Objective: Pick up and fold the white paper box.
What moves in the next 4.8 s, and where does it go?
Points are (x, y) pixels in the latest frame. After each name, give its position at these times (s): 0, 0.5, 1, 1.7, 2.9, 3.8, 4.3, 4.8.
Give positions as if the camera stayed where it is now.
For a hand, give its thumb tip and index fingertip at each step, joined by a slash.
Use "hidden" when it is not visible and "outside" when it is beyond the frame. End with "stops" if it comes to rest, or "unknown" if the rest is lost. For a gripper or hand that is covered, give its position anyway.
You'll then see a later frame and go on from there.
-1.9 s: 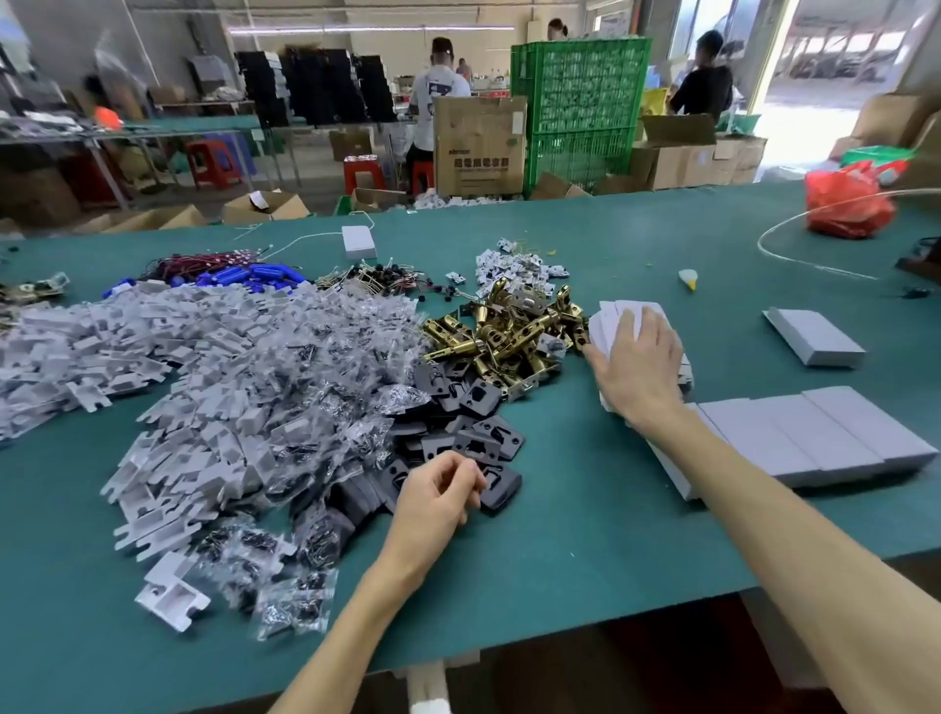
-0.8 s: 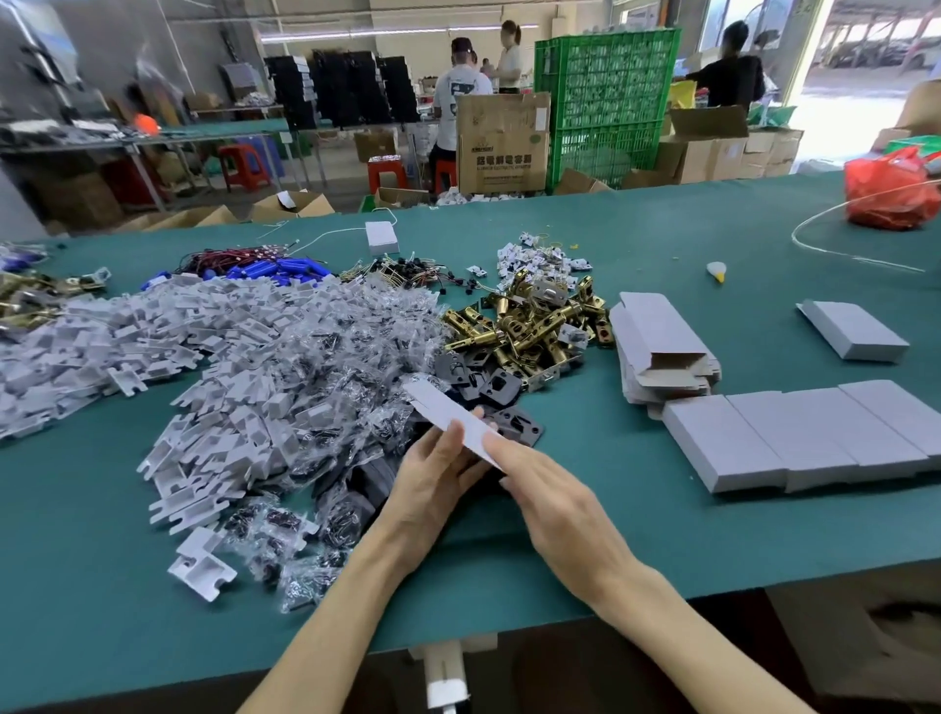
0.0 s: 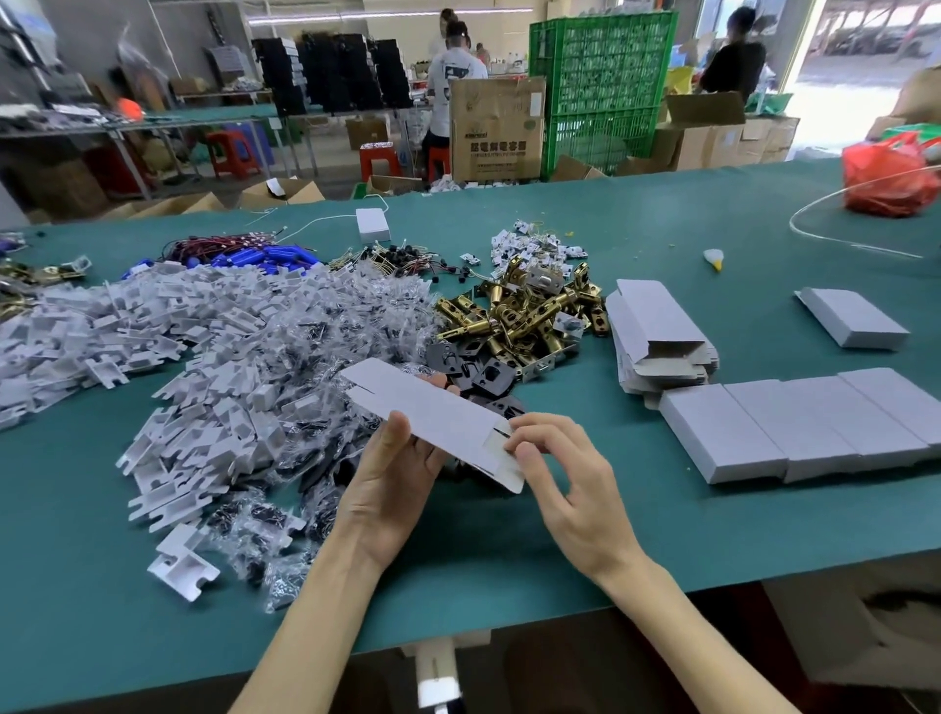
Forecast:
white paper box: (435, 423) (432, 422) (439, 428) (433, 422) (477, 455) (489, 480) (496, 464) (500, 457)
left hand: (416, 409)/(445, 384) (420, 411)/(444, 386) (414, 410)/(451, 392) (414, 412)/(451, 394) (474, 425)/(468, 426) (490, 430)/(475, 421) (475, 438)/(479, 423) (464, 426)/(483, 426)
right hand: (525, 441)/(509, 449) (515, 446)/(492, 435) (521, 440)/(504, 448) (523, 443)/(495, 434) (503, 457)/(488, 430) (506, 461)/(506, 420) (514, 457)/(518, 430) (526, 446)/(517, 428)

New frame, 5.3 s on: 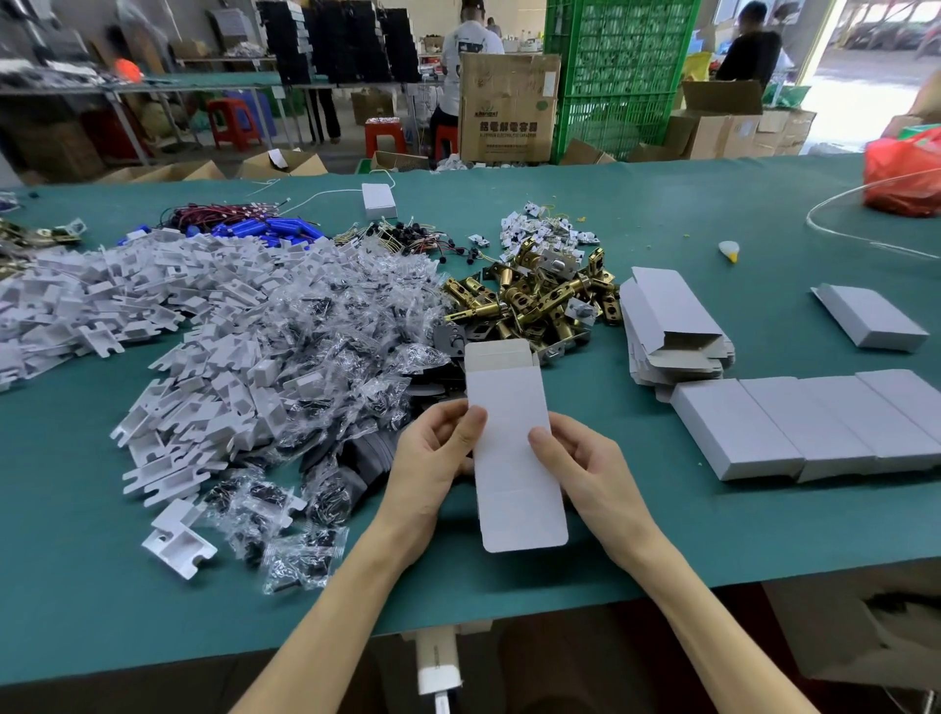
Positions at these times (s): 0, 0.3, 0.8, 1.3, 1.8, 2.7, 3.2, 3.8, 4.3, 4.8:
white paper box: (513, 446) (551, 421) (519, 404) (516, 403) (522, 412) (523, 403) (535, 399) (516, 413) (520, 400) (517, 389)
left hand: (480, 414)/(481, 406) (508, 442)/(498, 383) (486, 417)/(479, 368) (484, 424)/(493, 393) (486, 429)/(495, 400) (527, 447)/(513, 378) (509, 444)/(509, 393) (494, 433)/(503, 413) (522, 466)/(506, 419) (502, 438)/(494, 406)
right hand: (533, 432)/(517, 412) (584, 400)/(586, 374) (588, 397)/(549, 375) (548, 423)/(536, 381) (533, 436)/(543, 408) (546, 415)/(528, 416) (565, 406)/(508, 414) (542, 436)/(531, 414) (543, 435)/(536, 416) (527, 450)/(518, 434)

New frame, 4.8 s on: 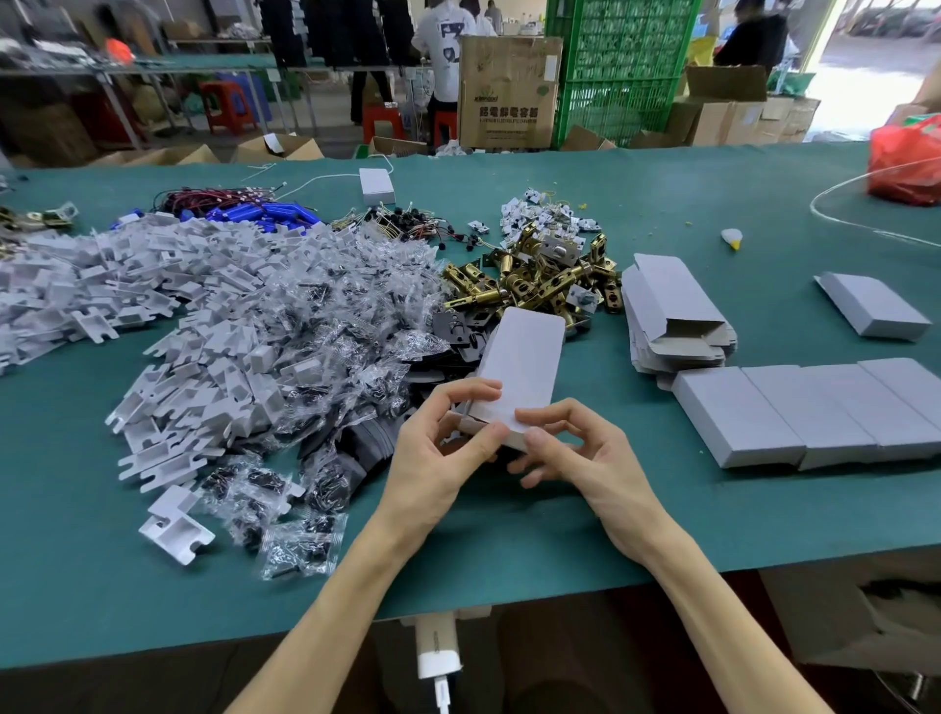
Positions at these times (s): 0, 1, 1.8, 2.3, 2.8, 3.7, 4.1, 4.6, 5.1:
left hand: (502, 424)/(494, 392) (505, 427)/(488, 373) (498, 422)/(486, 373) (505, 429)/(475, 378) (504, 428)/(474, 378) (505, 421)/(474, 383) (524, 441)/(502, 394) (514, 434)/(496, 396) (505, 427)/(502, 396)
right hand: (528, 437)/(518, 421) (524, 436)/(571, 344) (515, 447)/(568, 343) (516, 442)/(565, 341) (518, 442)/(562, 340) (525, 430)/(533, 358) (530, 426)/(515, 386) (533, 431)/(511, 388) (532, 427)/(520, 391)

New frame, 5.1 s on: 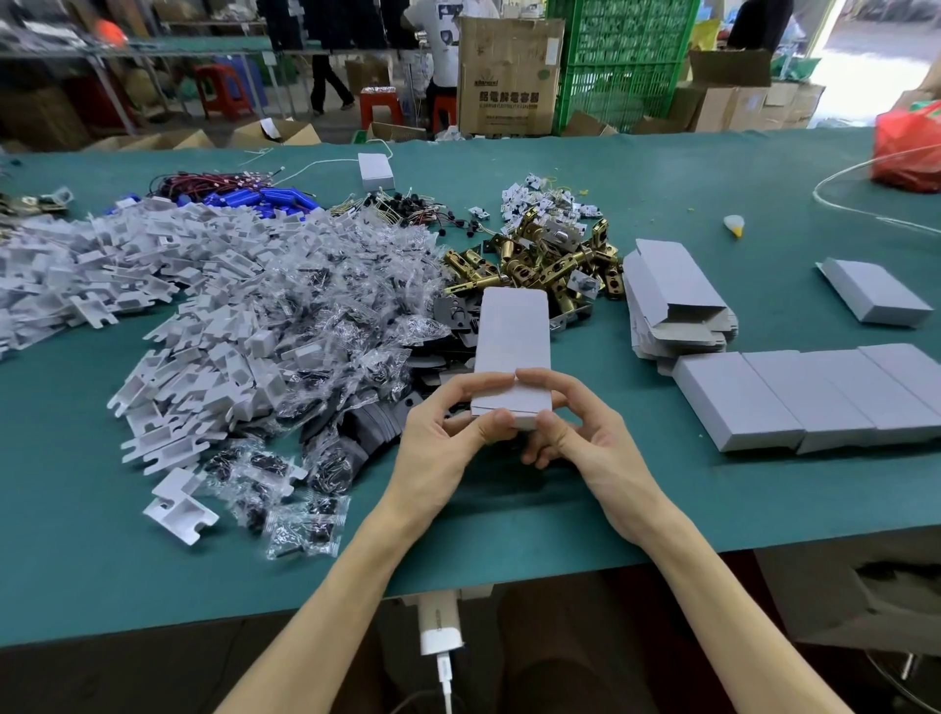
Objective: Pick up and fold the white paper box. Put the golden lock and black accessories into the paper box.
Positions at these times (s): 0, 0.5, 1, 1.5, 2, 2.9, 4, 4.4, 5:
white paper box: (513, 356) (511, 361) (547, 392) (531, 396) (495, 406) (488, 401) (475, 387) (474, 384) (487, 396)
golden lock latch: hidden hidden hidden hidden hidden hidden hidden (565, 345) (515, 258)
left hand: (507, 410)/(504, 379) (485, 393)/(500, 380) (510, 417)/(517, 390) (542, 446)/(518, 381) (530, 450)/(508, 383) (527, 426)/(506, 371) (474, 374)/(510, 385) (461, 359)/(493, 364) (499, 414)/(500, 391)
right hand: (534, 410)/(522, 374) (532, 414)/(548, 338) (573, 378)/(544, 366) (543, 406)/(562, 329) (542, 398)/(525, 371) (522, 335)/(558, 331) (531, 333)/(558, 353) (549, 346)/(572, 340) (513, 248)/(537, 229)

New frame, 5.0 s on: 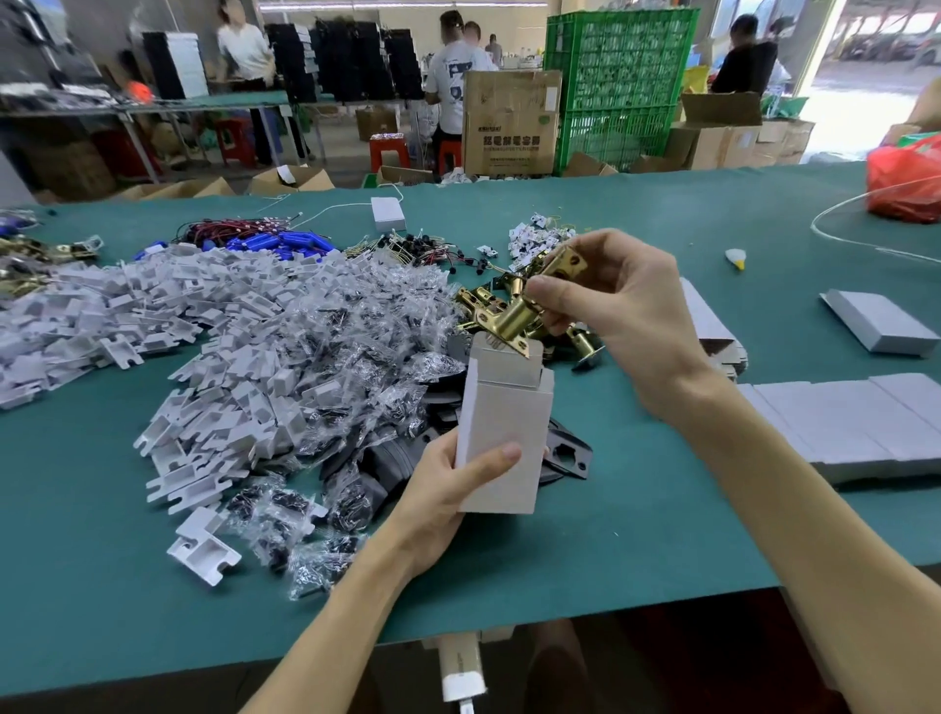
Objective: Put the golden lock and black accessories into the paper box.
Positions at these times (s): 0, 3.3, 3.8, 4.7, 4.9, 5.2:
white paper box: (504, 431) (500, 467) (506, 437) (475, 424) stops
small white plastic piece: hidden (423, 379) (517, 393) hidden hidden hidden
left hand: (518, 450)/(517, 426) (523, 457)/(513, 423) (522, 458)/(514, 414) (494, 441)/(481, 409) stops
right hand: (529, 291)/(551, 273) (425, 373)/(430, 365) (511, 378)/(511, 383) (536, 464)/(548, 429) (544, 463)/(554, 427) (557, 449)/(575, 426)

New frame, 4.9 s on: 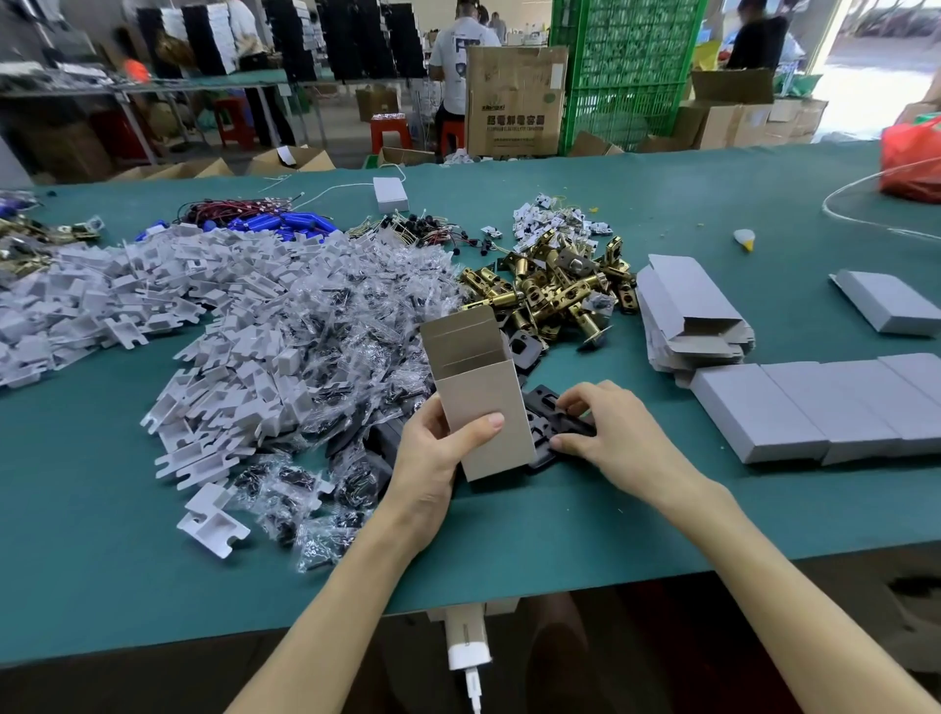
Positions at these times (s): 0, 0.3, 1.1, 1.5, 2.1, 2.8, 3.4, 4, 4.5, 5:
white paper box: (481, 402) (484, 403) (487, 405) (490, 407) (491, 407) (493, 405) (495, 410) (500, 415) (503, 418) (507, 423)
black plate with holes: (573, 425) (583, 434) (589, 424) (603, 418) (598, 390) (556, 367) (467, 357) hidden hidden hidden
left hand: (500, 419)/(487, 387) (502, 421)/(490, 388) (505, 419)/(493, 386) (507, 422)/(496, 388) (507, 423)/(495, 388) (509, 424)/(496, 388) (509, 427)/(499, 393) (517, 434)/(504, 401) (519, 438)/(508, 407) (524, 445)/(515, 409)
right hand: (549, 442)/(558, 406) (561, 427)/(580, 405) (571, 425)/(605, 421) (596, 417)/(611, 430) (628, 366)/(577, 375) (568, 365)/(562, 351) (493, 359)/(498, 354) (488, 363)/(485, 366) (481, 382)/(497, 388) (465, 406)/(498, 391)

